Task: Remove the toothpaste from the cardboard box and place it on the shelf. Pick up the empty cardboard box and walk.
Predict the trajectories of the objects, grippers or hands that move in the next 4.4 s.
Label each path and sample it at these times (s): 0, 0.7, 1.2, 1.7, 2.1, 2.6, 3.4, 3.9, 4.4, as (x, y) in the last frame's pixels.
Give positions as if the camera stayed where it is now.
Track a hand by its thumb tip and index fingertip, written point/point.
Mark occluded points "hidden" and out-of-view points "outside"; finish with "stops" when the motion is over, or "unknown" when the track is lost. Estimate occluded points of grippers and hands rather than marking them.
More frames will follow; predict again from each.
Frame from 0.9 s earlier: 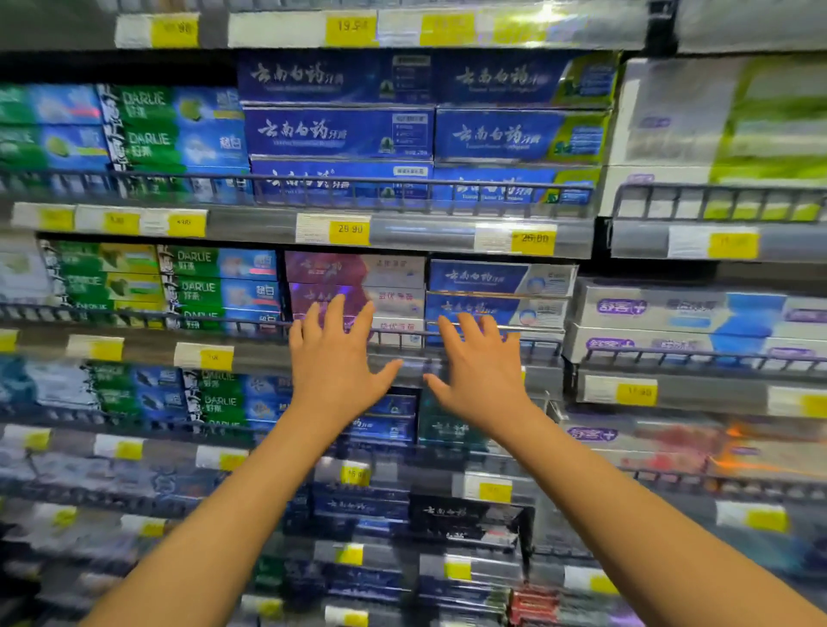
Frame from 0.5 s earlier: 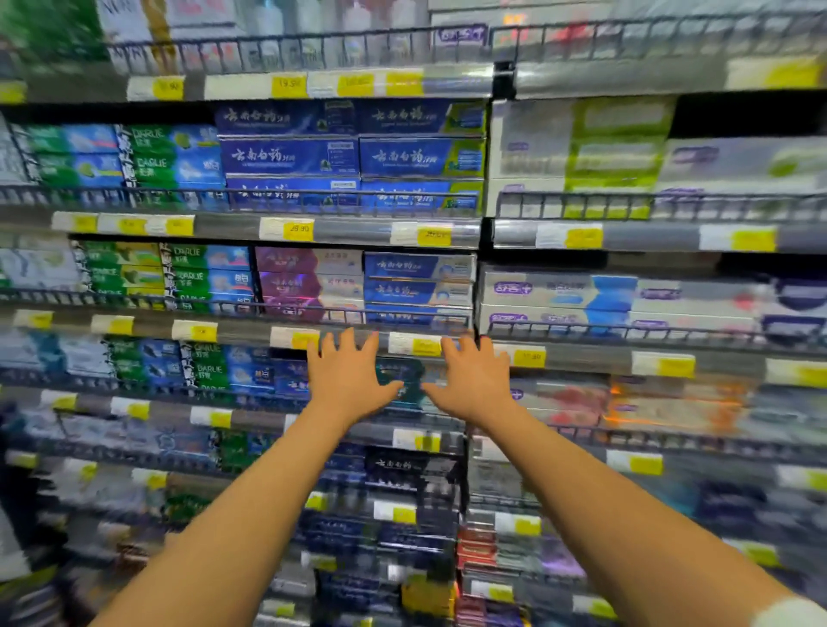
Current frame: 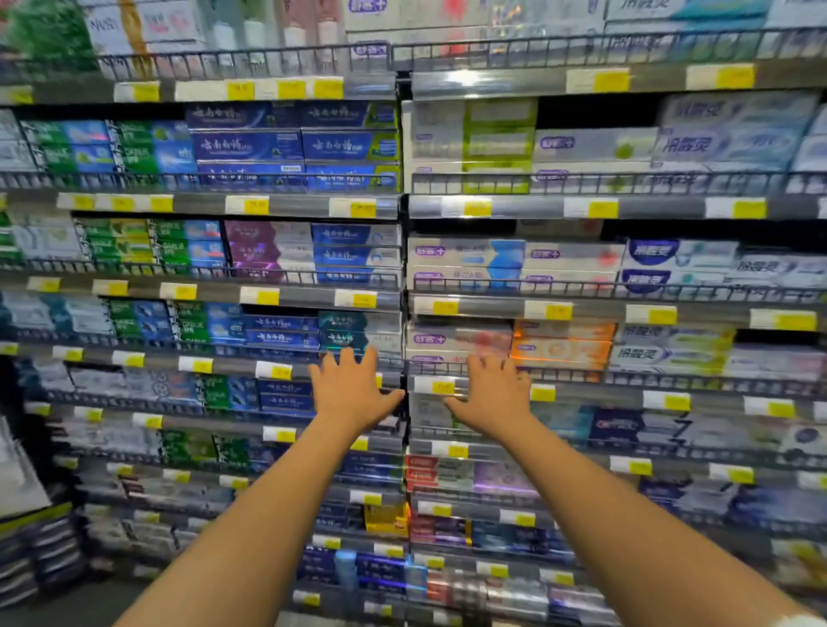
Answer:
left hand: (404, 387)/(371, 342) (612, 540)/(559, 479) (595, 610)/(553, 561) outside outside outside outside outside outside
right hand: (442, 394)/(469, 354) (689, 551)/(696, 498) outside/(698, 605) outside outside outside outside outside/(609, 600) outside/(417, 614)

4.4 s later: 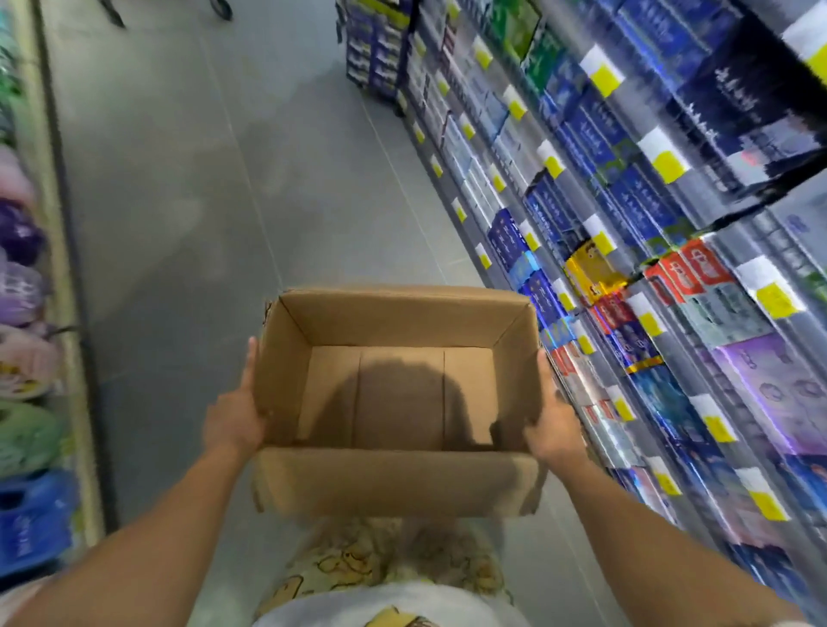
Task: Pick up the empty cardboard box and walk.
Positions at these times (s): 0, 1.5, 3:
open brown cardboard box: (399, 401) (237, 93) (80, 92)
left hand: (267, 410)/(245, 340) (113, 76)/(70, 19) (57, 125)/(31, 139)
right hand: (526, 422)/(550, 347) (315, 32)/outside outside

